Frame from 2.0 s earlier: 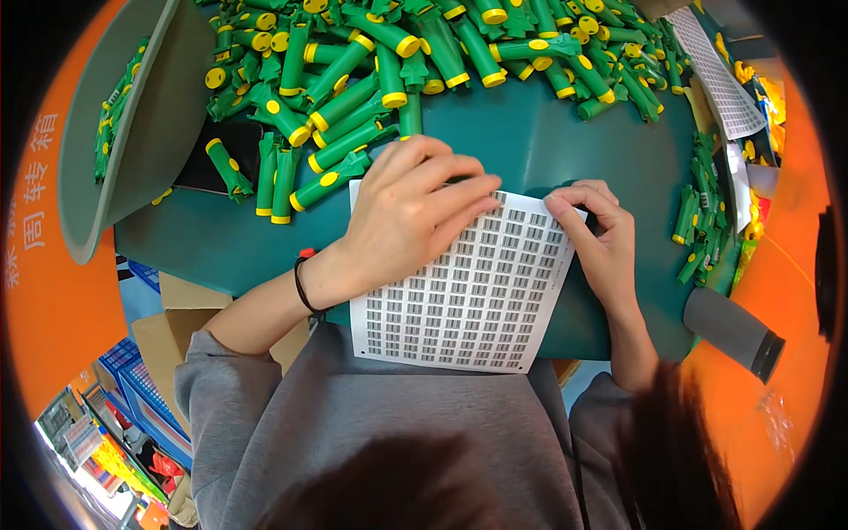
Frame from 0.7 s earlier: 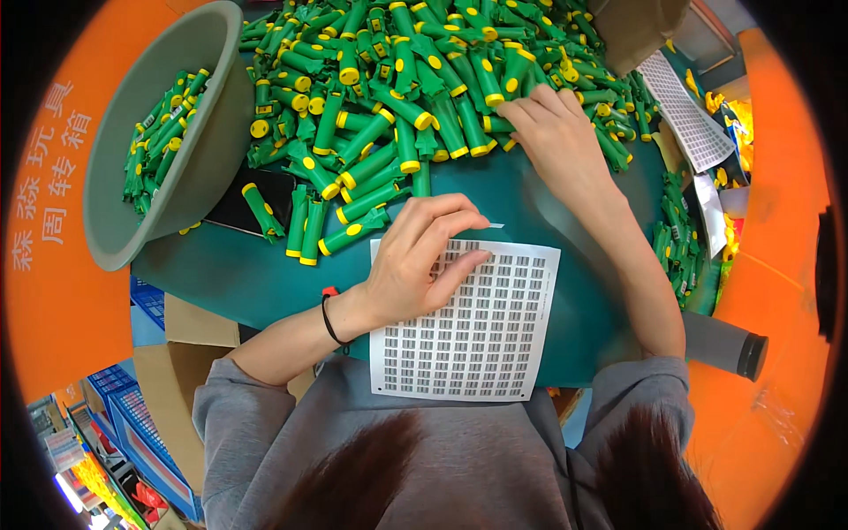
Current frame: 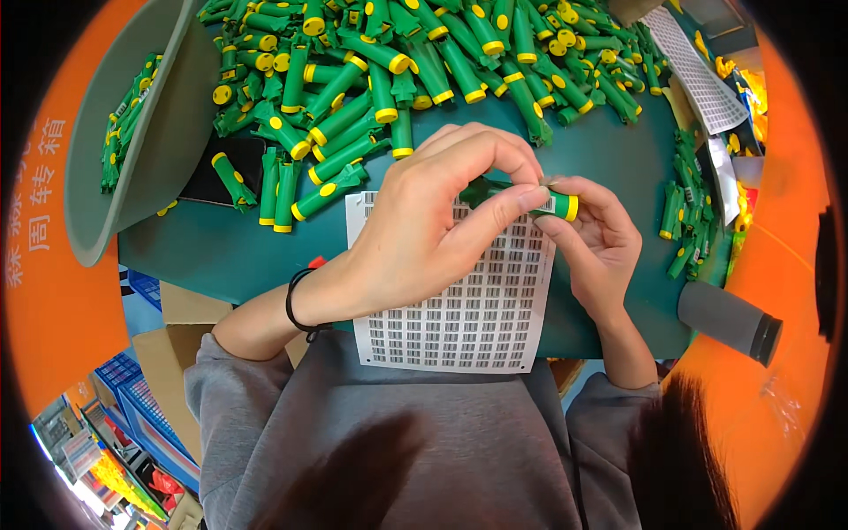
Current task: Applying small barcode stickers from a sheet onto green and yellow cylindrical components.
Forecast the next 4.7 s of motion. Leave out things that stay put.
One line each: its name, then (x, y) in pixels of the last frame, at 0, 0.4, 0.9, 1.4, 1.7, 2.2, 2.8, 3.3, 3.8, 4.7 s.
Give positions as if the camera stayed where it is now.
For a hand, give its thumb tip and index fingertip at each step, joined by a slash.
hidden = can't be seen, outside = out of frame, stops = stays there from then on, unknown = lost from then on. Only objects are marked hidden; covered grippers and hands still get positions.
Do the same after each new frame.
green tube with yellow cap: (526, 200) (526, 205) (523, 207) (463, 125) hidden hidden hidden hidden hidden hidden
green tube with yellow cap: (526, 106) (526, 106) (526, 106) (526, 106) (526, 106) (526, 106) (524, 198) (524, 209) (528, 208) hidden
small barcode sticker: hidden hidden hidden hidden hidden (471, 211) (525, 205) (551, 219) (554, 214) hidden
left hand: (524, 199)/(521, 187) (528, 207)/(526, 191) (527, 209)/(524, 192) (403, 125)/(407, 124) (332, 129)/(323, 92) (441, 228)/(464, 209) (501, 211)/(504, 184) (532, 210)/(532, 198) (537, 205)/(534, 194) (272, 102)/(278, 57)
right hand: (541, 226)/(551, 179) (538, 231)/(549, 184) (539, 233)/(549, 188) (535, 220)/(549, 172) (523, 219)/(528, 207) (528, 202)/(529, 193) (530, 217)/(539, 172) (531, 235)/(541, 188) (534, 231)/(543, 185) (548, 216)/(564, 165)

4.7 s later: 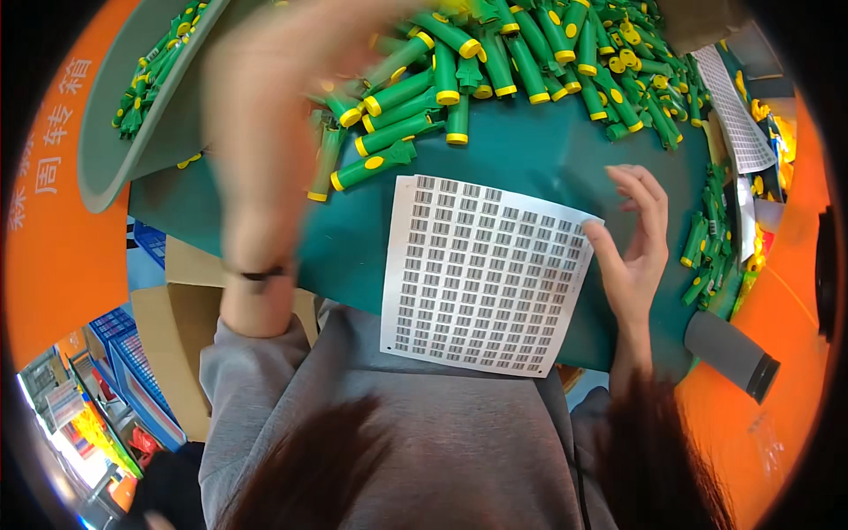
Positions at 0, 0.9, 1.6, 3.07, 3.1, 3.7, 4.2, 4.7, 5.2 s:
green tube with yellow cap: hidden hidden (570, 177) (556, 199) (556, 199) (551, 200) (547, 199) (364, 12) hidden
small barcode sticker: (493, 195) (496, 205) (568, 196) (577, 212) (576, 212) (574, 211) (567, 207) hidden hidden
left hand: (333, 59)/(349, 11) (473, 208)/(480, 196) (541, 196)/(542, 181) (569, 206)/(569, 195) (569, 206)/(567, 194) (562, 203)/(560, 191) (566, 200)/(557, 183) (332, 49)/(338, 38) (458, 217)/(463, 195)
right hand: (585, 224)/(608, 176) (571, 186)/(574, 176) (581, 204)/(595, 162) (573, 231)/(582, 185) (573, 230)/(583, 185) unknown

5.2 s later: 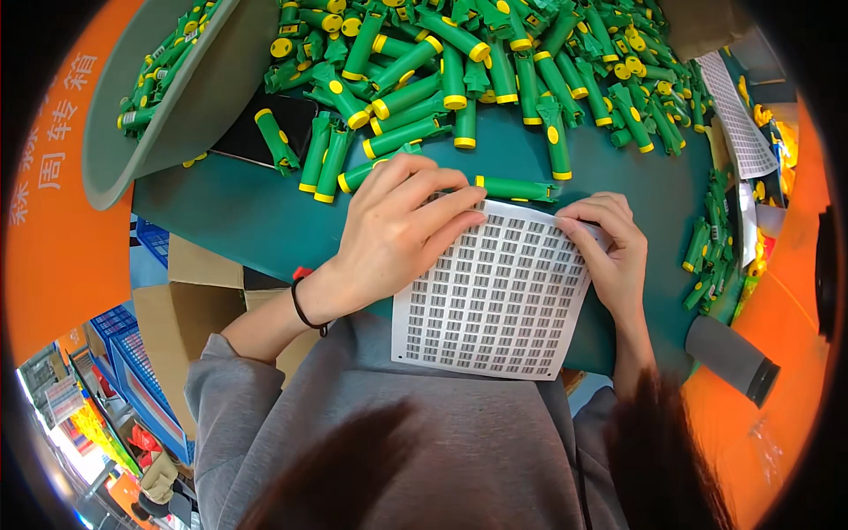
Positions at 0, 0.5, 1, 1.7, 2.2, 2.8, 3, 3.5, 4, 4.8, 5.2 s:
green tube with yellow cap: (555, 138) (555, 138) (564, 211) (561, 228) (558, 229) (561, 262) (565, 286) (410, 62) hidden hidden hidden
green tube with yellow cap: (517, 189) (517, 189) (517, 189) (517, 189) (517, 189) (517, 189) (517, 189) (517, 189) (517, 189) (542, 157) (551, 219)
small barcode sticker: (478, 205) (484, 214) (567, 231) (581, 239) (578, 237) hidden hidden hidden hidden hidden hidden
small barcode sticker: (437, 198) (437, 198) (437, 198) (437, 198) (437, 198) (437, 198) (437, 198) (437, 198) (455, 199) (471, 161) (546, 135)
left hand: (469, 217)/(476, 196) (460, 226)/(476, 213) (534, 227)/(539, 210) (575, 234)/(568, 225) (572, 234)/(565, 219) (576, 276)/(566, 279) (561, 311)/(583, 282) (376, 94)/(387, 77) (436, 207)/(445, 184) (458, 186)/(455, 151) (526, 242)/(523, 134)
right hand: (566, 227)/(568, 219) (571, 194)/(577, 183) (579, 236)/(593, 205) (576, 261)/(608, 219) (577, 261)/(607, 221) (608, 279)/(615, 208) (695, 241)/(609, 118) (608, 208)/(591, 182) (543, 235)/(562, 199) (538, 193)/(538, 160) (573, 256)/(582, 209)

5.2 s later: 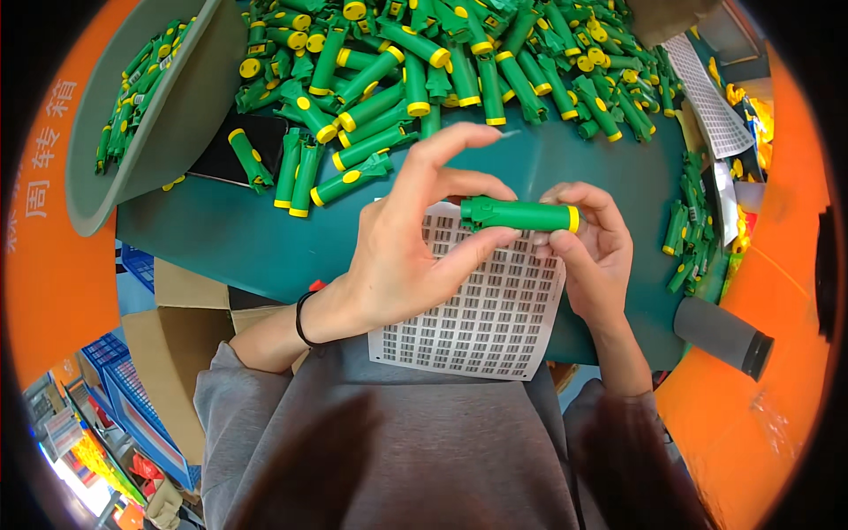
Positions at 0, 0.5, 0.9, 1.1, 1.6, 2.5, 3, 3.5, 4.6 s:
green tube with yellow cap: (521, 216) (525, 224) (524, 226) (527, 226) (525, 227) (525, 232) (552, 283) (69, 99) hidden
small barcode sticker: (509, 134) (551, 230) (546, 231) (548, 232) (549, 232) (542, 232) hidden hidden hidden
left hand: (498, 240)/(486, 134) (536, 227)/(534, 213) (532, 230)/(529, 219) (535, 233)/(531, 221) (539, 228)/(537, 217) (547, 225)/(534, 243) (547, 307)/(567, 276) (66, 98)/(82, 87) (386, 204)/(383, 189)
right hand: (547, 250)/(552, 203) (546, 251)/(564, 202) (544, 252)/(558, 206) (546, 251)/(560, 205) (539, 259)/(555, 207) (540, 259)/(551, 207) (672, 253)/(558, 141) (713, 435)/(598, 447) (508, 302)/(481, 225)

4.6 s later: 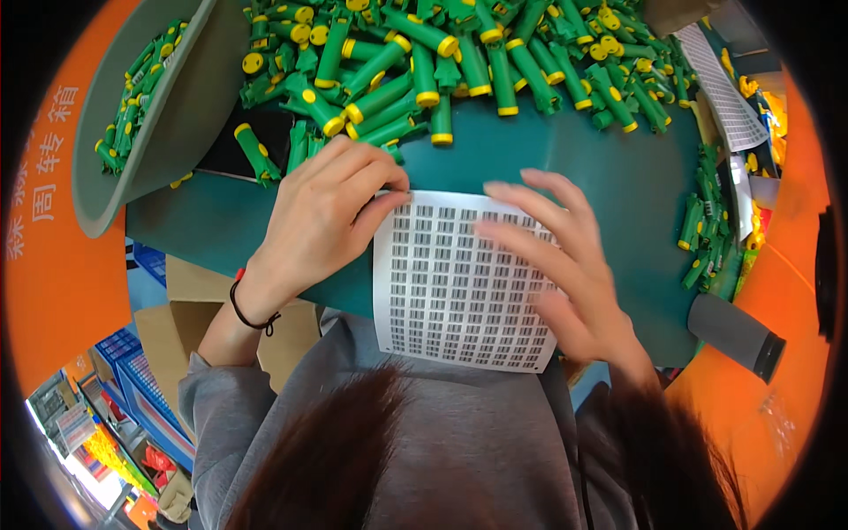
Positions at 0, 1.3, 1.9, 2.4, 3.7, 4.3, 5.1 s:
green tube with yellow cap: (534, 77) (534, 77) (602, 149) (579, 178) (533, 209) (517, 204) hidden
small barcode sticker: (403, 197) (445, 185) (554, 148) (559, 126) (557, 216) hidden hidden
left hand: (397, 198)/(394, 183) (423, 192)/(425, 172) (540, 195)/(535, 130) (541, 211)/(529, 113) (539, 206)/(534, 191) (556, 210)/(544, 215) (408, 230)/(377, 183)
right hand: (519, 304)/(493, 223) (553, 136)/(569, 95) (601, 188)/(567, 151) (594, 214)/(601, 153) (557, 236)/(563, 190) (562, 239)/(568, 178) (592, 244)/(609, 206)

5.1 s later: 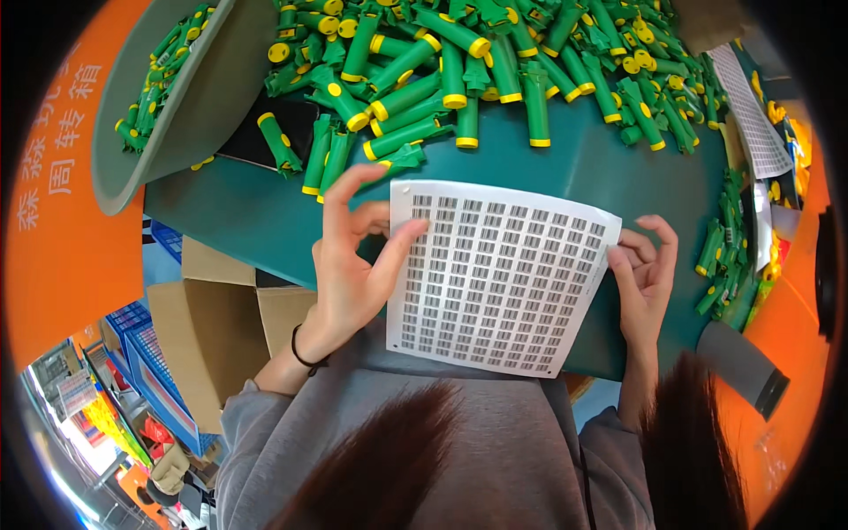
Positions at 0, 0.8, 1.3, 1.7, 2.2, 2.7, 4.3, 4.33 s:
green tube with yellow cap: (641, 115) (641, 115) (641, 115) (641, 115) (641, 115) (641, 115) (576, 194) (574, 193)
green tube with yellow cap: (335, 163) (335, 163) (341, 155) (377, 183) stops
small barcode sticker: hidden hidden hidden (584, 214) (580, 220) (581, 217) (580, 116) (575, 115)
left hand: (424, 229)/(396, 180) (440, 237)/(445, 203) (423, 195)/(412, 168) (543, 230)/(565, 201) (557, 226)/(571, 214) (560, 220)/(572, 203) (559, 212)/(560, 117) (558, 208)/(559, 119)
right hand: (606, 255)/(626, 217) (585, 261)/(589, 230) (589, 233)/(593, 227) (598, 224)/(586, 221) (595, 229)/(581, 218) (598, 226)/(586, 217) (605, 219)/(604, 184) (602, 223)/(604, 185)

